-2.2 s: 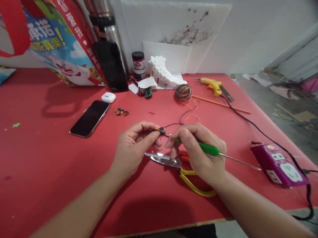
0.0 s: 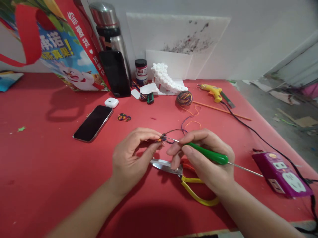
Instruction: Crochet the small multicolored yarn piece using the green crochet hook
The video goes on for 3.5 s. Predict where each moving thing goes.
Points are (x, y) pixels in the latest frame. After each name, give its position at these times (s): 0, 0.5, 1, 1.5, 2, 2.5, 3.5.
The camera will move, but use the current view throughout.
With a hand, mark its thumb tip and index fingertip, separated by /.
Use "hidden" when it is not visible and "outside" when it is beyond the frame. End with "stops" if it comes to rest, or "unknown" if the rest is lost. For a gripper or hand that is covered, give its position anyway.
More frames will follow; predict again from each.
green-handled crochet hook: (211, 155) (204, 154) (203, 152) (203, 150) (203, 150) (199, 160) (185, 176)
left hand: (158, 142)/(161, 142) (167, 141)/(161, 140) (164, 140)/(160, 141) (164, 140)/(160, 141) (166, 142)/(160, 141) (166, 143)/(161, 142) (163, 141)/(156, 141)
right hand: (184, 146)/(184, 146) (179, 140)/(173, 149) (180, 138)/(170, 144) (181, 137)/(174, 145) (180, 137)/(174, 146) (175, 144)/(169, 151) (164, 150)/(158, 155)

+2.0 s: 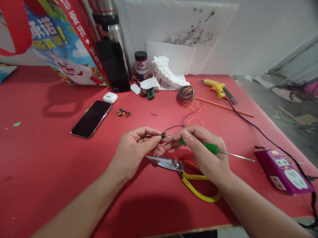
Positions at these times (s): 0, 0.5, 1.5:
green-handled crochet hook: (207, 147) (202, 157) (187, 173)
right hand: (182, 133)/(176, 142) (176, 141)/(170, 147) (165, 146)/(158, 152)

